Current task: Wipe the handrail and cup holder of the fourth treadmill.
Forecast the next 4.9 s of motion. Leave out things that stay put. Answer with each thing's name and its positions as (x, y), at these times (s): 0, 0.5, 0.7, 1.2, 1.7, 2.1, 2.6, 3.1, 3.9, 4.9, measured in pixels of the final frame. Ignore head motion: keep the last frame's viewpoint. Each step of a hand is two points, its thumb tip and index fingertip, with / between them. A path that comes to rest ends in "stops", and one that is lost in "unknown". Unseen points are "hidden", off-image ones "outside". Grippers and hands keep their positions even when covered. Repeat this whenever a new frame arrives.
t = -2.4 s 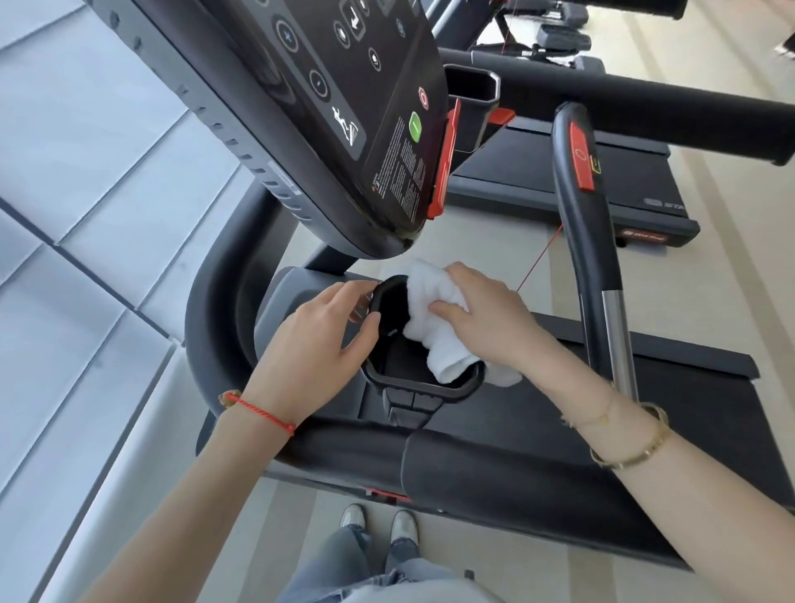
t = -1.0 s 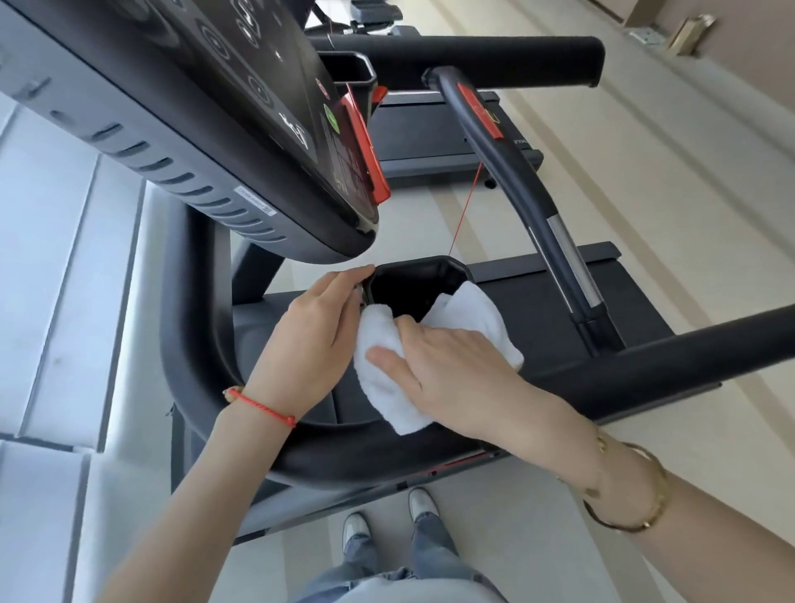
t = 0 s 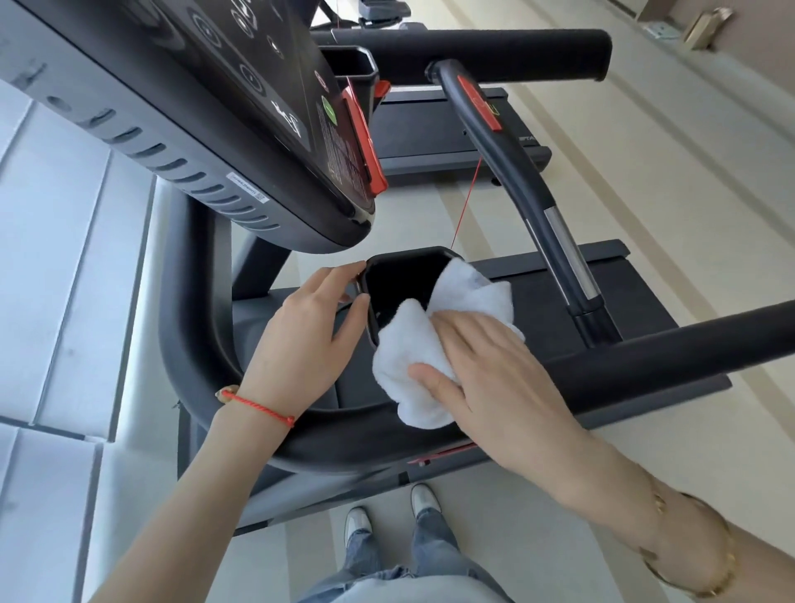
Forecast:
white towel: (429, 338) (431, 311) (435, 301) (417, 293) (453, 305) (539, 330) (566, 379) (598, 370) outside outside
left hand: (364, 296)/(365, 262) (373, 303)/(362, 260) (375, 307)/(359, 259) (382, 310)/(361, 262) (390, 315)/(372, 275) (431, 349)/(423, 314) (473, 392)/(469, 362) (519, 395)/(514, 368) (740, 333)/(721, 318) outside
right hand: (419, 361)/(422, 335) (437, 300)/(454, 247) (435, 289)/(440, 236) (404, 283)/(384, 250) (456, 289)/(439, 241) (549, 305)/(514, 261) (564, 373)/(543, 337) (580, 377)/(570, 333) outside outside

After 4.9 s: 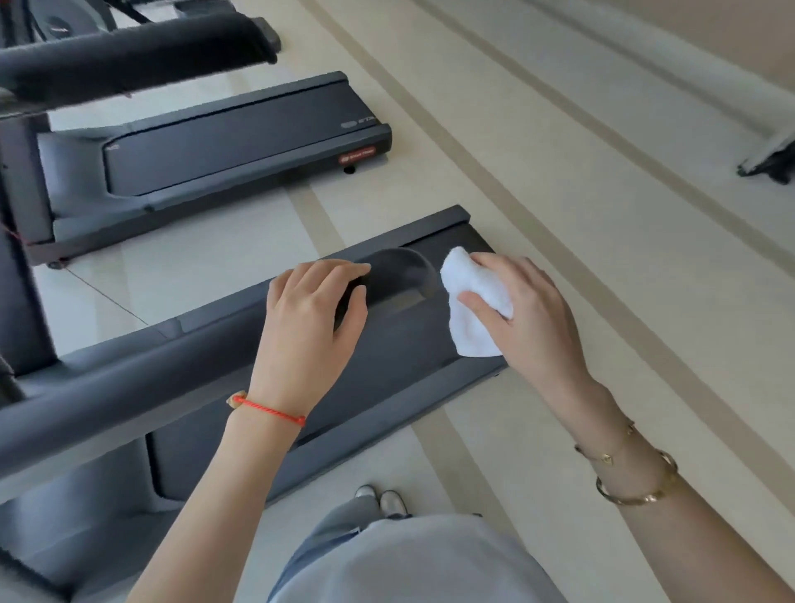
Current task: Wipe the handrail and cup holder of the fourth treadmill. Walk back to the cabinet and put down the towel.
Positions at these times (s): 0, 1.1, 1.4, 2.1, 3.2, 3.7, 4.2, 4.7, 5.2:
white towel: (473, 302) (790, 430) outside outside outside outside outside outside outside
left hand: (352, 289)/(363, 273) (664, 303)/(673, 294) (767, 271)/(772, 264) outside (785, 1)/outside outside outside outside outside
right hand: (469, 292)/(476, 262) (792, 415)/outside outside outside outside outside outside outside outside

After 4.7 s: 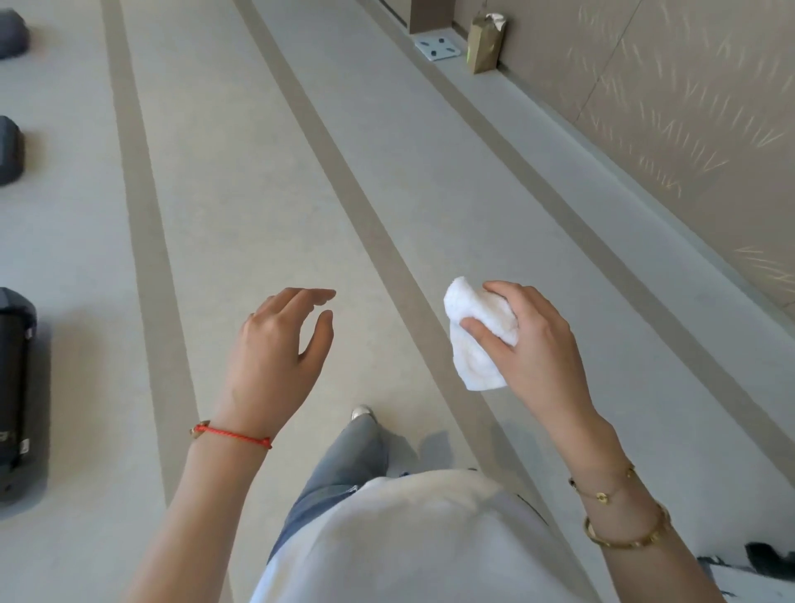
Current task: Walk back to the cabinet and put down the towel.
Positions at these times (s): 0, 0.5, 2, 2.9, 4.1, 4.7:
white towel: (478, 331) (383, 115) outside outside outside outside
left hand: (322, 317)/(330, 301) (283, 87)/(287, 84) outside outside outside outside
right hand: (471, 319)/(485, 294) (375, 103)/(387, 96) outside outside outside outside

